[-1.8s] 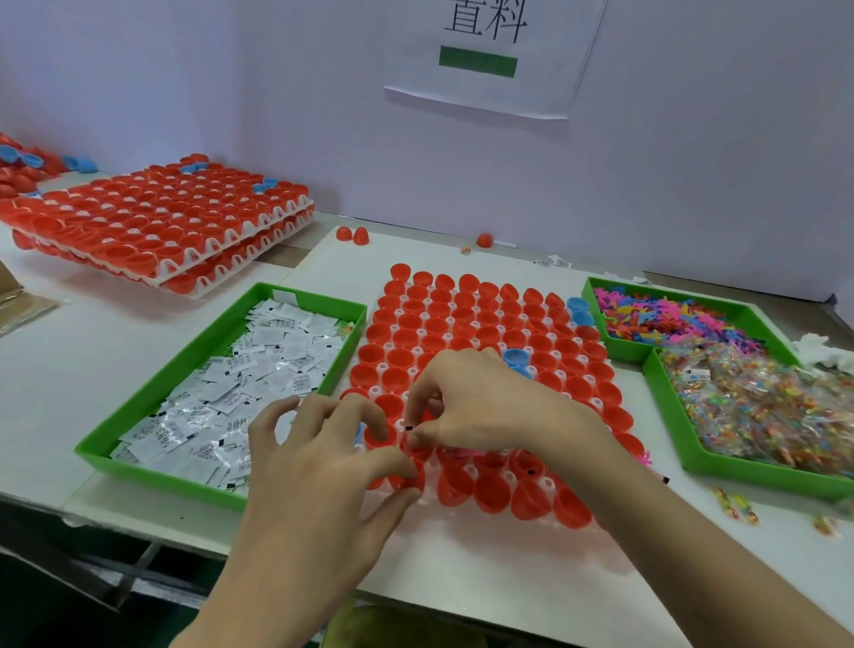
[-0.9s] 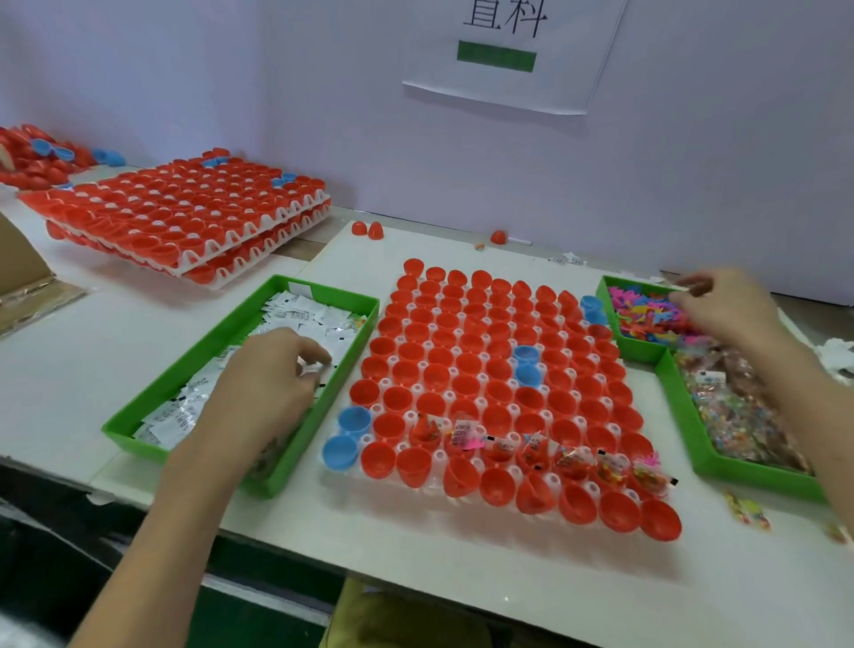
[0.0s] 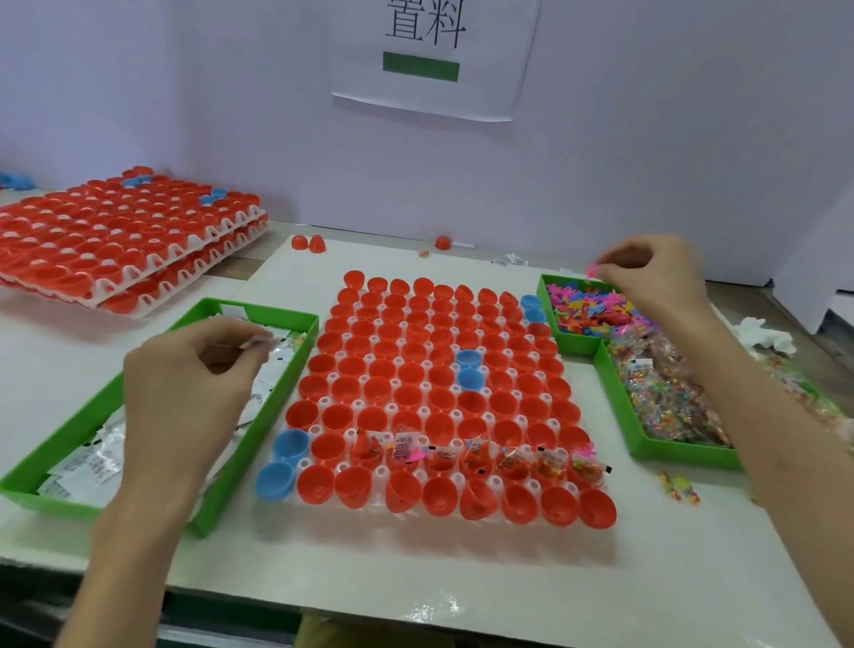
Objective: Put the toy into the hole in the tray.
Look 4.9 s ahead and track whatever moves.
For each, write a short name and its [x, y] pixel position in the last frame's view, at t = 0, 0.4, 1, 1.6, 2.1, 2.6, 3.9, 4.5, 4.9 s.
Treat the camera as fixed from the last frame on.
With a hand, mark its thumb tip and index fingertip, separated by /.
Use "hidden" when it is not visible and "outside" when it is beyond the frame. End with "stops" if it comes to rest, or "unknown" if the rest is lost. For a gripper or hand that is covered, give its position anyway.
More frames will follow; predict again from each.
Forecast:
white paper strip: [259, 343] [491, 317] [521, 361] [525, 379] [520, 382] [541, 377] [528, 392] [363, 388] [324, 432]
pink plastic toy: [594, 273] [528, 337] [534, 363] [540, 388] [540, 391] [557, 388] [535, 399] [369, 395] [330, 442]
clear candy packet: hidden hidden hidden [677, 418] [697, 404] [599, 353] [542, 410] [367, 404] hidden
left hand: [275, 345]/[279, 327] [500, 327]/[505, 302] [535, 368]/[548, 351] [539, 388]/[551, 374] [531, 383]/[545, 375] [559, 385]/[552, 368] [545, 402]/[538, 373] [362, 454]/[331, 341] [338, 477]/[321, 360]
right hand: [587, 269]/[591, 263] [560, 339]/[552, 325] [543, 364]/[551, 359] [679, 406]/[685, 412] [714, 400]/[718, 396] [610, 358]/[619, 337] [559, 405]/[540, 382] [361, 384]/[351, 371] [322, 425]/[298, 397]

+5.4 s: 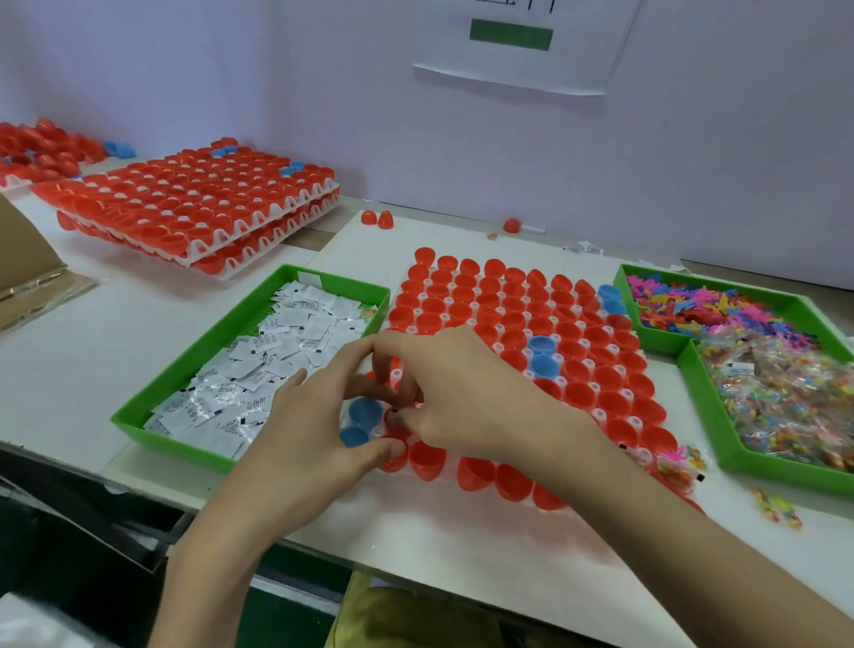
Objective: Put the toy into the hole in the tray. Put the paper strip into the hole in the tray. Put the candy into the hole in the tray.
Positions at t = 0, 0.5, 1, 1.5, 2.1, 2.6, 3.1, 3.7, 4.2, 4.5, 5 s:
white paper strip: hidden hidden hidden hidden hidden [301, 315] [323, 271] [433, 291] [584, 318] [640, 323] [644, 391]
orange-red plastic toy: hidden hidden hidden hidden hidden [709, 290] [649, 265] [644, 303] [675, 316] [628, 339] [645, 380]
left hand: [411, 442]/[407, 340] [403, 407]/[392, 318] [336, 346]/[343, 341] [333, 344]/[340, 340] [324, 314]/[326, 326] [302, 309]/[303, 285] [316, 278]/[322, 279] [298, 306]/[271, 333] [576, 303]/[586, 295] [620, 336]/[645, 308] [655, 355]/[694, 364]
right hand: [390, 408]/[367, 372] [462, 336]/[450, 328] [677, 311]/[687, 303] [699, 302]/[697, 297] [694, 297]/[688, 304] [700, 289]/[702, 277] [654, 269]/[668, 252] [638, 310]/[665, 287] [690, 334]/[693, 304] [642, 353]/[652, 336] [645, 382]/[662, 352]

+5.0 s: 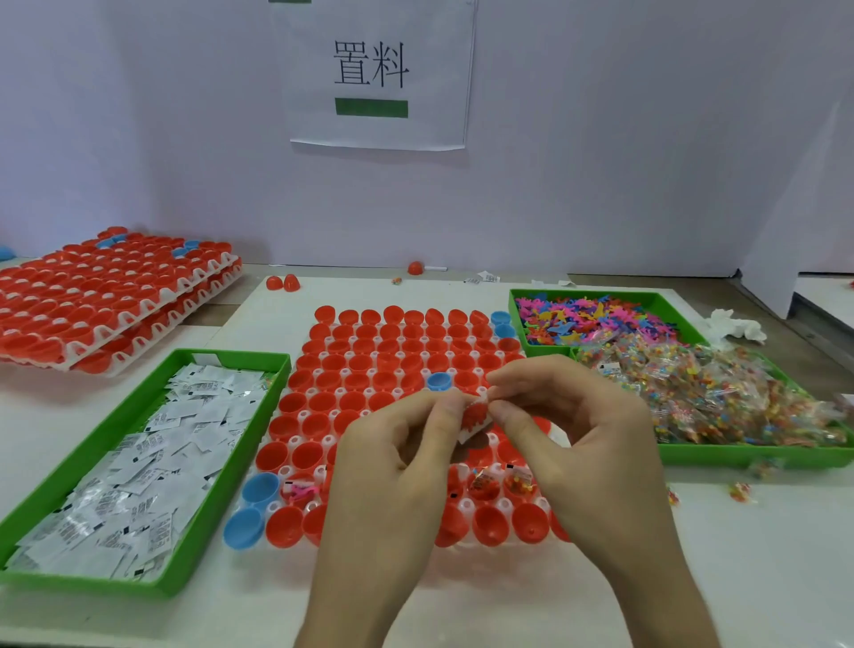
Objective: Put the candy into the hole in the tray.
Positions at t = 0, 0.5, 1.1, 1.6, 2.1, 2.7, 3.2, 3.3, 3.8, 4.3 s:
white paper strip: [475, 422] [465, 414] [486, 430] [504, 417] [481, 422] [305, 451] [249, 498] [251, 498] [243, 495] [256, 489]
orange-red plastic toy: [475, 412] [468, 416] [489, 434] [509, 426] [489, 426] [311, 445] [246, 490] [247, 491] [252, 493] [257, 496]
clear candy packet: hidden hidden [665, 413] [553, 391] [491, 410] [311, 438] hidden hidden hidden hidden
left hand: [470, 390]/[502, 393] [476, 431]/[479, 401] [489, 447]/[506, 424] [520, 446]/[515, 398] [498, 443]/[491, 405] [348, 479]/[304, 444] [257, 514]/[213, 397] [256, 513]/[213, 398] [256, 519]/[229, 417] [210, 433]/[217, 409]
right hand: [489, 410]/[485, 384] [635, 406]/[637, 376] [671, 406]/[676, 395] [552, 400]/[569, 390] [516, 429]/[501, 401] [317, 442]/[307, 433] [239, 471]/[228, 475] [238, 480]/[229, 485] [227, 478]/[233, 477] [543, 307]/[541, 300]

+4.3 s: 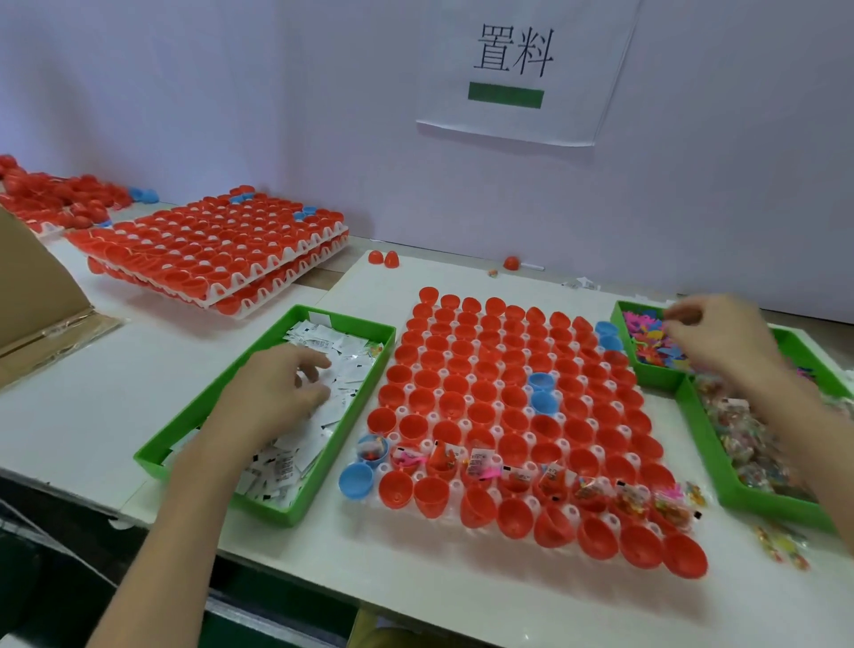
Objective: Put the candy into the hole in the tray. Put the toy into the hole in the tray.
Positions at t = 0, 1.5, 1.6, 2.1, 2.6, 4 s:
white paper strip: hidden [611, 406] [617, 410] [580, 403] [594, 415] [653, 415]
blue plastic toy: hidden [620, 420] [624, 415] [589, 409] [603, 421] [651, 420]
clear candy packet: hidden hidden hidden hidden [796, 461] [689, 420]
left hand: [325, 387]/[331, 366] [594, 389]/[643, 385] [613, 378]/[660, 390] [603, 408]/[605, 381] [612, 418]/[632, 398] [674, 437]/[662, 416]
right hand: [665, 325]/[661, 317] [657, 426]/[669, 432] [655, 429]/[664, 434] [787, 455]/[806, 439] [804, 459]/[813, 455] [686, 421]/[695, 402]

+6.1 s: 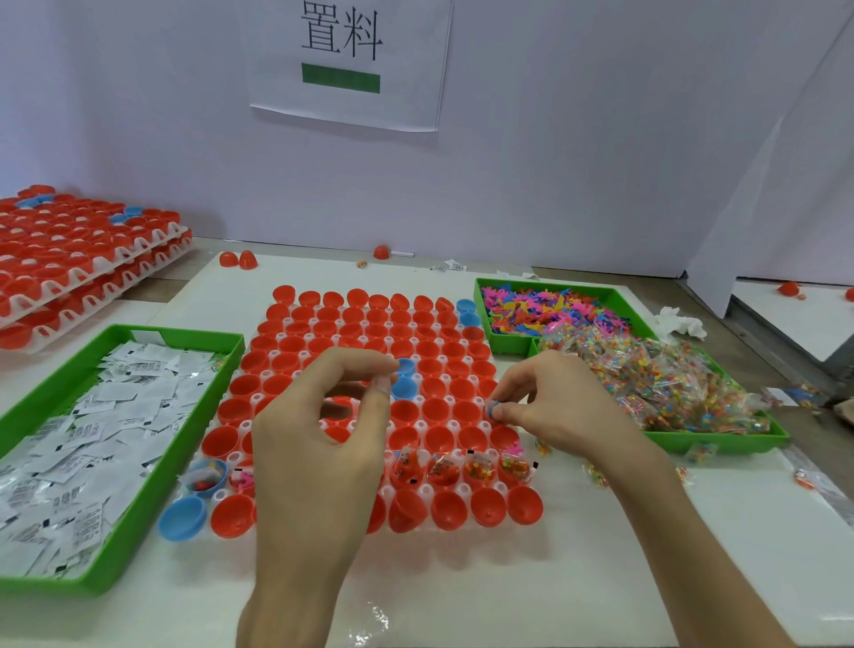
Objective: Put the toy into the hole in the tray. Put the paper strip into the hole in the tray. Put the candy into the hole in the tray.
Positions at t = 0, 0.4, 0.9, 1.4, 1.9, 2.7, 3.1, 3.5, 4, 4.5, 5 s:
white paper strip: hidden hidden hidden hidden [155, 352] [194, 366] [348, 323] [444, 351] [445, 364] [433, 359] [426, 364]
clear candy packet: hidden hidden hidden hidden [616, 346] [610, 348] [558, 329] [458, 354] [454, 361] [446, 366] [438, 369]
left hand: [397, 377]/[407, 362] [384, 380]/[402, 366] [303, 382]/[319, 362] [170, 397]/[178, 399] [145, 343]/[146, 333] [194, 360]/[195, 361] [347, 316]/[343, 305] [432, 342]/[455, 330] [445, 367]/[460, 349] [435, 366]/[445, 344] [427, 366]/[438, 346]
right hand: [483, 410]/[483, 411] [486, 408]/[487, 393] [577, 353]/[569, 343] [610, 353]/[610, 347] [620, 346]/[621, 332] [615, 344]/[618, 337] [558, 323]/[568, 316] [481, 347]/[471, 334] [465, 370]/[454, 358] [541, 308]/[552, 301] [559, 275]/[554, 277]

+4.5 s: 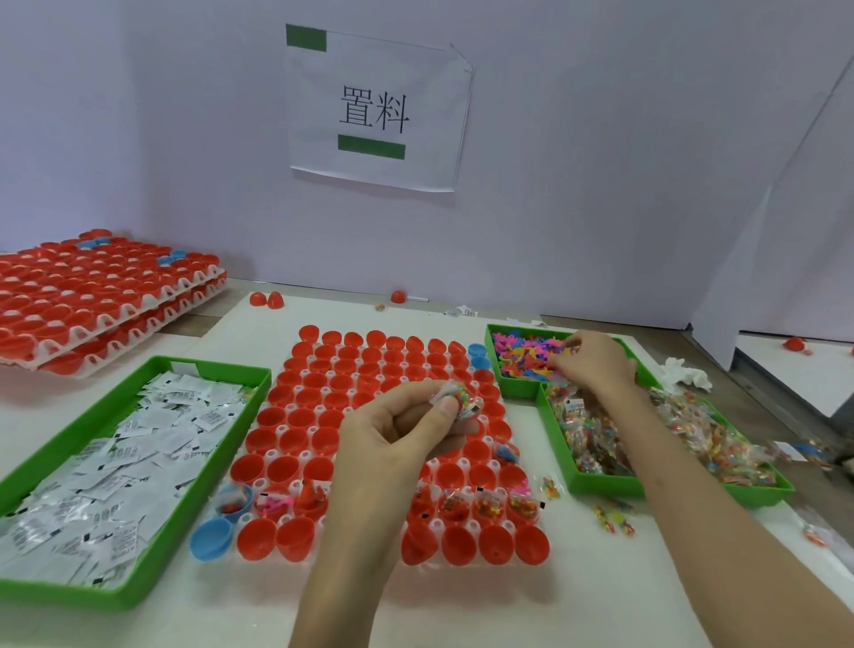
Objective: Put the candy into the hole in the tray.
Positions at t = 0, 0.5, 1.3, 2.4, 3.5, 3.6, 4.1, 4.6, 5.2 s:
white paper strip: [450, 397] [444, 400] [479, 408] [475, 398] [473, 403] [476, 405] [475, 407] [470, 396] [493, 392]
clear candy packet: [462, 404] [454, 406] [489, 415] [484, 419] [480, 412] [481, 413] [478, 414] [472, 401] [493, 398]
orange-red plastic toy: hidden [554, 331] [531, 373] [488, 408] hidden hidden hidden hidden [475, 394]
left hand: [452, 403]/[460, 383] [444, 402]/[454, 385] [484, 412]/[487, 380] [481, 411]/[471, 381] [473, 409]/[469, 391] [473, 409]/[469, 391] [469, 408]/[469, 388] [464, 403]/[457, 362] [491, 401]/[484, 380]
right hand: [548, 354]/[560, 348] [566, 324]/[561, 326] [543, 381]/[527, 379] [505, 401]/[487, 384] [506, 407]/[493, 381] [502, 405]/[494, 387] [493, 403]/[495, 392] [490, 401]/[489, 387] [497, 403]/[520, 379]

